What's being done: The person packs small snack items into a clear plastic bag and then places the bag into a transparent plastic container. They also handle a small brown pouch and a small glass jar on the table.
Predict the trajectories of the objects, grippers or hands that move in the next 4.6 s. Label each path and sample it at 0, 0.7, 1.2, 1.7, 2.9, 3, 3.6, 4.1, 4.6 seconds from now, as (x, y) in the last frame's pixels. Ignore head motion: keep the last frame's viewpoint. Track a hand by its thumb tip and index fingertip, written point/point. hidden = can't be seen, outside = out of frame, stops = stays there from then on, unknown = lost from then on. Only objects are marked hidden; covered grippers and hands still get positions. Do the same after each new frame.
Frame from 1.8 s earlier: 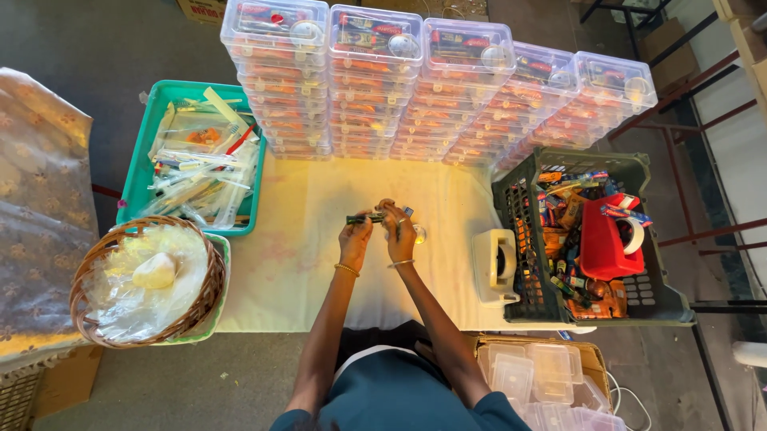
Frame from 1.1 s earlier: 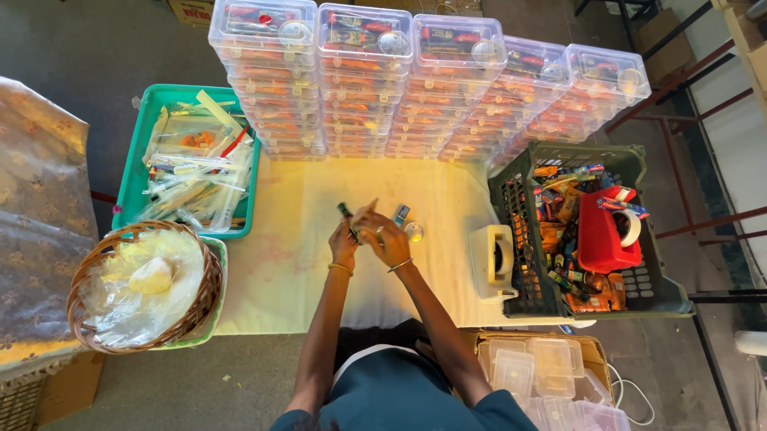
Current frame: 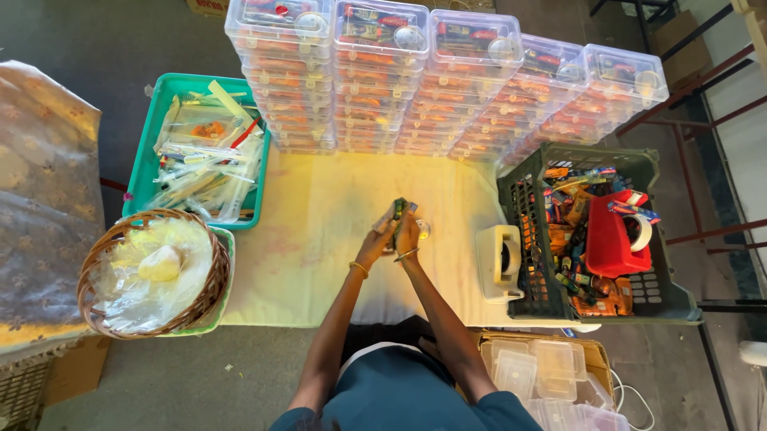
small dark green bottle: (397, 217) (372, 211) (372, 226) (369, 224) (365, 218) (364, 219) (363, 231) (370, 231) (371, 233)
brown cloth pouch: (385, 220) (395, 211) (381, 223) (383, 222) (385, 214) (388, 210) (378, 237) (383, 242) (377, 252)
left hand: (390, 222)/(385, 219) (377, 221)/(379, 219) (373, 216)/(371, 233) (380, 222)/(371, 228) (362, 222)/(363, 215) (359, 220)/(363, 216) (369, 227)/(368, 228) (369, 227)/(366, 218) (379, 234)/(378, 224)
right hand: (409, 211)/(395, 214) (400, 210)/(401, 204) (379, 224)/(383, 220) (387, 217)/(390, 226) (386, 218)/(390, 208) (387, 219)/(394, 205) (365, 236)/(377, 227) (385, 219)/(380, 233) (384, 219)/(367, 234)

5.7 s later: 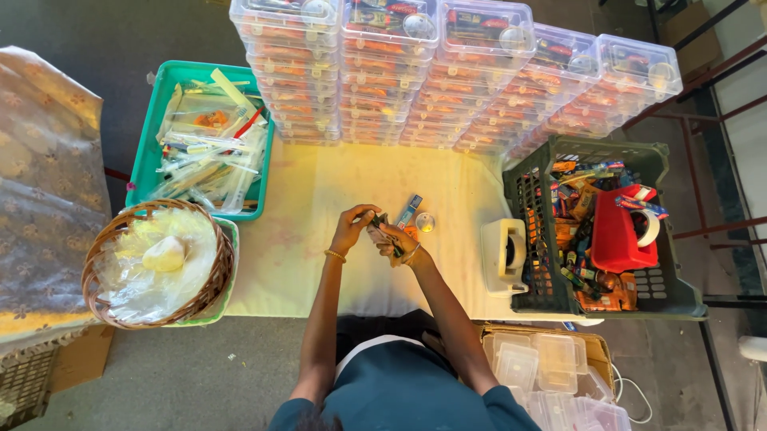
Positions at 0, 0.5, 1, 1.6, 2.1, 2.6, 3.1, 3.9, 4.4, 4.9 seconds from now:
small dark green bottle: (379, 224) (374, 227) (382, 230) (346, 212) stops
brown cloth pouch: (381, 236) (389, 218) (396, 232) (412, 239) (372, 235) (392, 225) (370, 236) (384, 216) (373, 225) (381, 221)
small orange packet: (410, 233) hidden hidden hidden (378, 219) (392, 233) (385, 219) (382, 241) (373, 234) (379, 234)
left hand: (375, 214)/(379, 212) (364, 214)/(359, 223) (368, 228)/(368, 219) (344, 233)/(329, 223) (367, 231)/(379, 222) (388, 239)/(388, 222) (351, 229)/(373, 220) (368, 225)/(380, 223) (368, 223)/(377, 220) (368, 217)/(387, 218)
right hand: (380, 223)/(377, 232) (378, 221)/(392, 216) (409, 210)/(395, 226) (413, 255)/(419, 235) (371, 244)/(377, 223) (398, 232)/(394, 217) (370, 244)/(363, 228) (385, 219)/(379, 208) (371, 231)/(374, 217) (384, 219)/(383, 211)

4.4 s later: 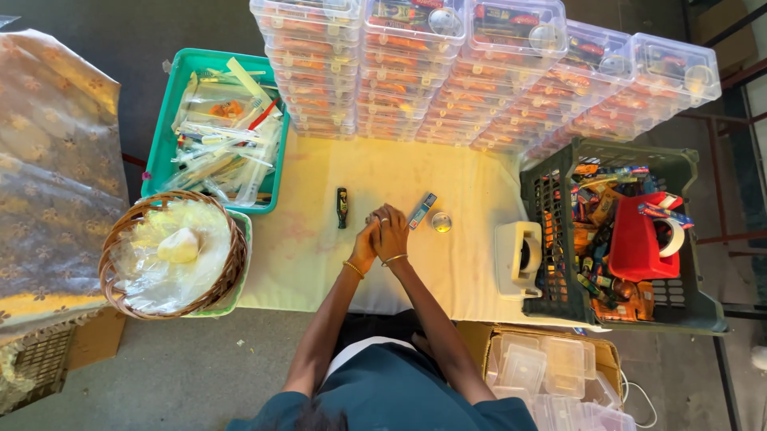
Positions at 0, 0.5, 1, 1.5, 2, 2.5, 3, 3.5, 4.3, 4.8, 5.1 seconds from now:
brown cloth pouch: (378, 219) (386, 215) (386, 214) (375, 219) (393, 221) (409, 213) (386, 216) (390, 210) (394, 214) (384, 220) (368, 217)
small orange packet: (373, 231) (379, 231) (379, 226) (372, 223) (384, 243) (396, 238) (379, 214) hidden hidden hidden (371, 205)
left hand: (372, 216)/(383, 213) (373, 210)/(393, 212) (371, 205)/(393, 208) (360, 205)/(383, 205) (398, 225)/(401, 226) (401, 231)/(407, 225) (383, 213)/(380, 210) (378, 205)/(402, 207) (394, 215)/(400, 214) (375, 204)/(387, 210) (357, 201)/(372, 203)
right hand: (376, 225)/(379, 211) (389, 214)/(388, 205) (388, 216)/(386, 205) (370, 230)/(369, 210) (386, 221)/(387, 217) (422, 205)/(412, 203) (388, 218)/(391, 199) (385, 215)/(383, 202) (388, 215)/(388, 208) (382, 217)/(383, 209) (365, 233)/(360, 223)

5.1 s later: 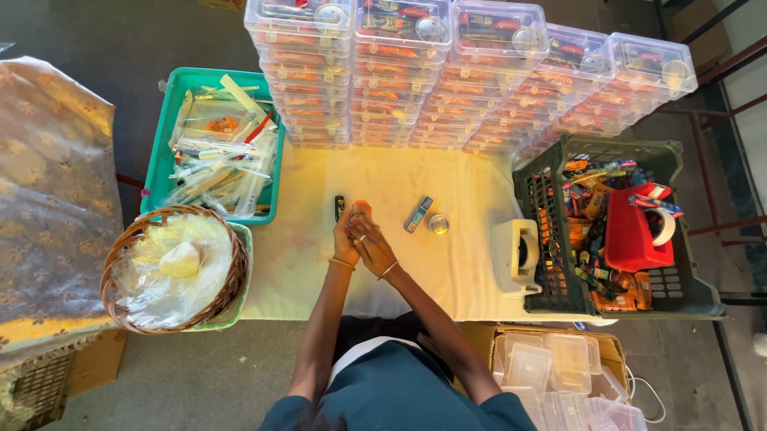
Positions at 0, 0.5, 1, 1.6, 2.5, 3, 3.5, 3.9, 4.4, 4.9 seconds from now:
brown cloth pouch: (358, 224) (385, 227) (377, 223) (381, 221) (380, 219) (394, 219) (368, 224) (379, 214) (369, 223) (376, 228)
small orange packet: (361, 212) (377, 249) (372, 223) hidden hidden (383, 245) (370, 214) (374, 241) (365, 215) hidden
left hand: (347, 209)/(362, 210) (390, 224)/(384, 236) (367, 216)/(374, 209) (374, 215)/(375, 229) (371, 213)/(376, 216) (386, 234)/(391, 229) (366, 218)/(371, 208) (376, 215)/(384, 228) (359, 208)/(374, 206) (387, 230)/(384, 228)
right hand: (356, 240)/(351, 231) (375, 233)/(378, 228) (381, 221)/(383, 205) (372, 225)/(376, 212) (368, 225)/(370, 213) (403, 213)/(397, 217) (369, 229)/(373, 209) (383, 216)/(385, 207) (368, 232)/(369, 209) (364, 243)/(361, 224)

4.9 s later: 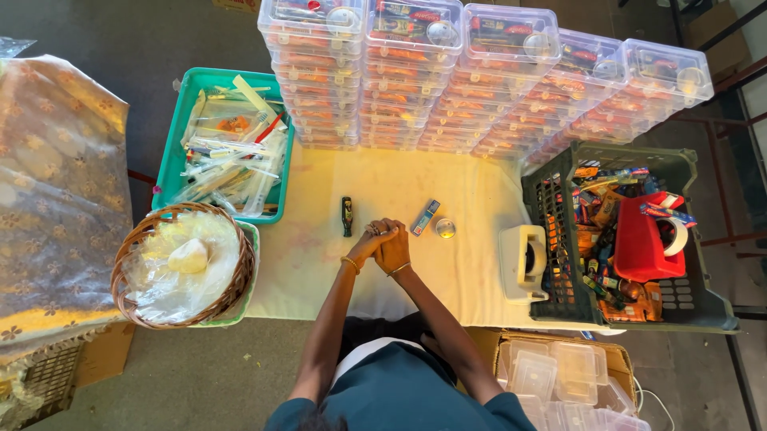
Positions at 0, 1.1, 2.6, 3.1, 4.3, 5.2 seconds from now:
brown cloth pouch: (383, 227) (390, 233) (393, 220) (395, 216) (383, 218) (394, 216)
small orange packet: hidden (384, 257) hidden (373, 224) stops
small glass jar: (445, 227) (445, 227) (392, 231) (392, 223) hidden hidden
left hand: (395, 230)/(392, 228) (400, 248)/(394, 251) (393, 230)/(395, 221) (390, 212)/(397, 209) (391, 221)/(393, 215) (398, 218)/(395, 210)
right hand: (372, 241)/(369, 223) (387, 234)/(388, 235) (405, 212)/(394, 208) (409, 209)/(405, 196) (388, 214)/(386, 204) (399, 217)/(397, 198)

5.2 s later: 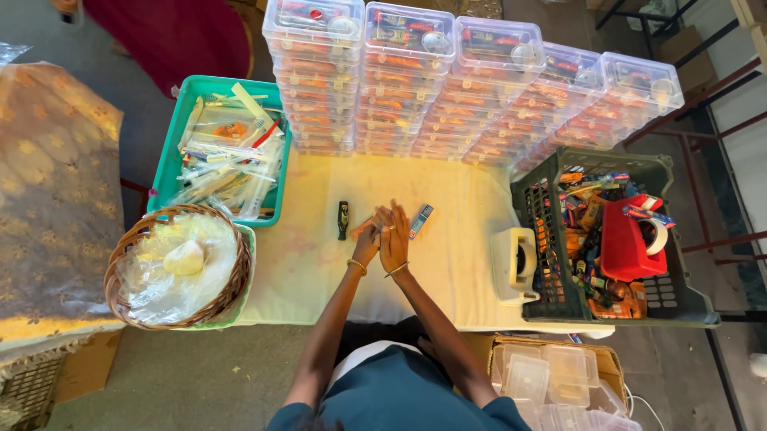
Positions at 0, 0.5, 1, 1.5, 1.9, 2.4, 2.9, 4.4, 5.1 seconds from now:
brown cloth pouch: (382, 221) (403, 229) (395, 239) (395, 236) (393, 253) (388, 256) (395, 253) (392, 269) (389, 269)
small glass jar: hidden (397, 236) (397, 231) (351, 220) (347, 222) (350, 232) (354, 236) stops
left hand: (386, 225)/(383, 217) (401, 247)/(403, 234) (394, 242)/(398, 224) (350, 213)/(344, 213) (344, 214)/(344, 220) (352, 225)/(348, 226) (351, 228)/(354, 232) (348, 232)/(352, 239) (351, 232)/(352, 240)
right hand: (388, 223)/(386, 204) (414, 215)/(403, 221) (406, 223)/(385, 225) (423, 214)/(394, 218) (401, 236)/(402, 239) (389, 254)/(400, 250) (391, 247)/(395, 245) (402, 270)/(410, 269) (400, 271)/(410, 266)

